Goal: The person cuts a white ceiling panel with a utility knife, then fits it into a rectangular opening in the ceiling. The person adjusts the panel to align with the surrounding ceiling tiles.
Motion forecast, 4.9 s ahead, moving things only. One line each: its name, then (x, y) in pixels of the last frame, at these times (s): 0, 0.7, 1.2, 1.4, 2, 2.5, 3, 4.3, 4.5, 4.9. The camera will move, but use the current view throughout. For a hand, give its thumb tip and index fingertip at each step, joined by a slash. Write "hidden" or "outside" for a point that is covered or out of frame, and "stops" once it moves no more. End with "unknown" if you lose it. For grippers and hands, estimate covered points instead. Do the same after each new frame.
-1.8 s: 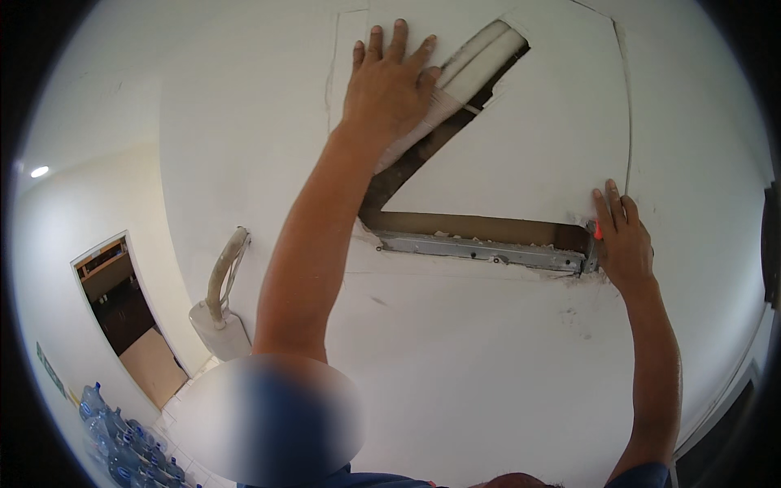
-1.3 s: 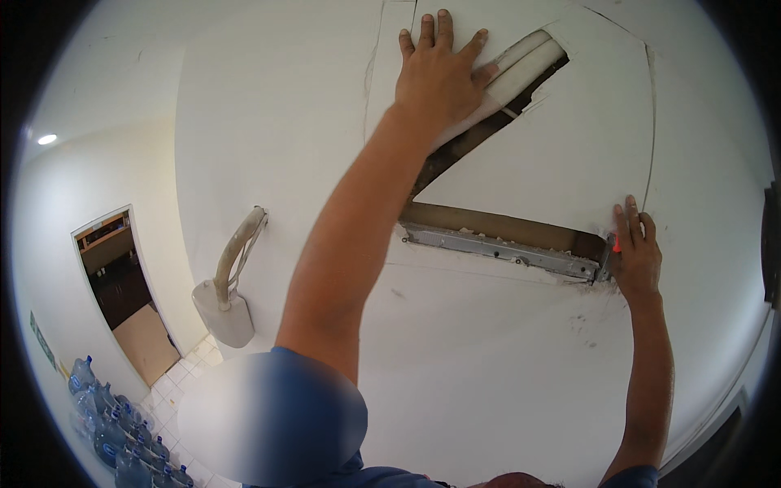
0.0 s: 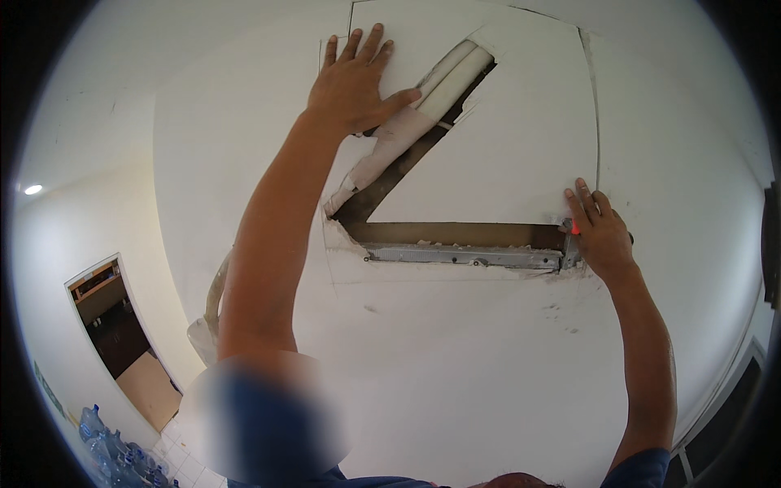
left hand: (414, 94)/(396, 40) (432, 67)/(422, 33) (436, 66)/(429, 34) (433, 65)/(428, 33) (503, 73)/(466, 19) (503, 79)/(467, 19) (521, 89)/(501, 37) (543, 84)/(512, 31) (536, 85)/(506, 37) (520, 83)/(497, 32)

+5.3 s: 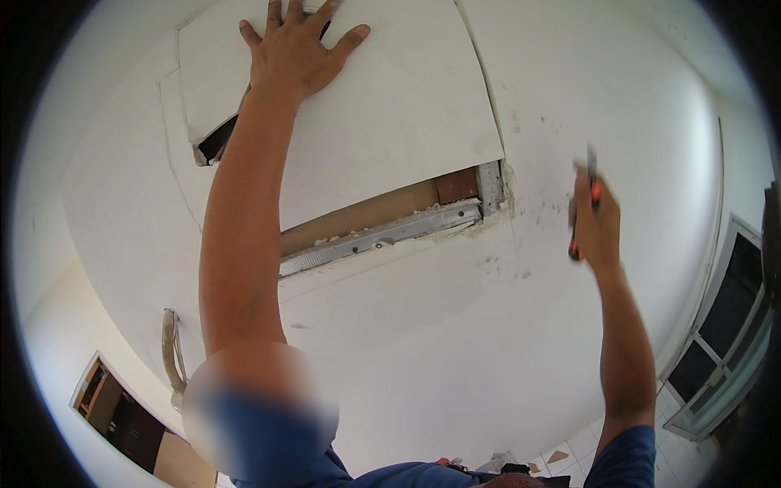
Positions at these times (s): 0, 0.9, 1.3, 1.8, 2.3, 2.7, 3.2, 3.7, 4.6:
white notched drywall panel: (354, 100) (360, 93) (366, 89) (356, 94) (348, 101) (350, 99) (353, 98) (359, 96) (365, 103)
red and black utility knife: (593, 198) (564, 397) (592, 311) (475, 143) (469, 143) (471, 141) (472, 141) (469, 141) (466, 147)
left hand: (367, 30)/outside (364, 22)/outside (364, 15)/outside (319, 28)/(314, 3) (208, 137)/(199, 118) (205, 132)/(198, 120) (195, 108)/(184, 113) (273, 208)/(256, 190) (364, 88)/(335, 26)
right hand: (574, 180)/(571, 181) (549, 401)/(556, 392) (572, 309)/(577, 305) (450, 167)/(440, 96) (442, 173)/(438, 97) (444, 172)/(440, 96) (445, 173)/(440, 97) (442, 173)/(438, 97) (445, 190)/(434, 101)

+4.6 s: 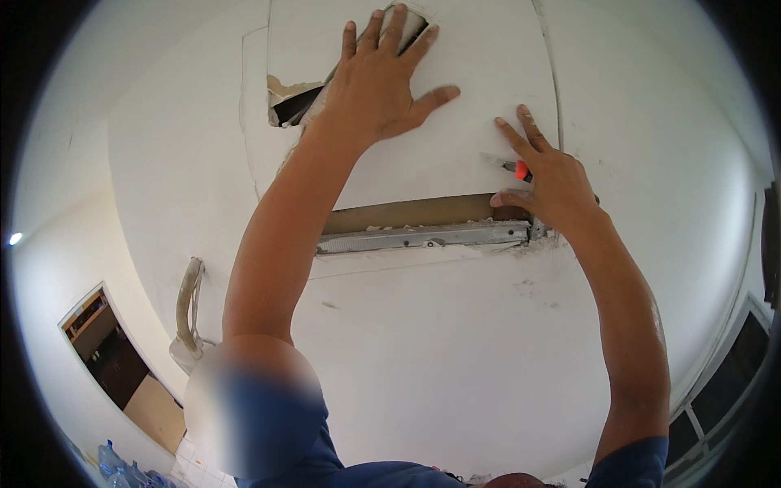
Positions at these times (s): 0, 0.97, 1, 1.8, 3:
white notched drywall panel: (439, 107) (435, 109) (434, 107) (431, 144) (443, 120)
red and black utility knife: (522, 171) (575, 191) (573, 190) (562, 216) (613, 215)
left hand: (442, 93)/(427, 28) (444, 187)/(446, 81) (447, 189)/(450, 82) (461, 184)/(440, 100) (446, 68)/(388, 46)
right hand: (495, 206)/(501, 122) (551, 205)/(556, 151) (551, 205)/(555, 151) (540, 238)/(546, 177) (589, 203)/(605, 177)

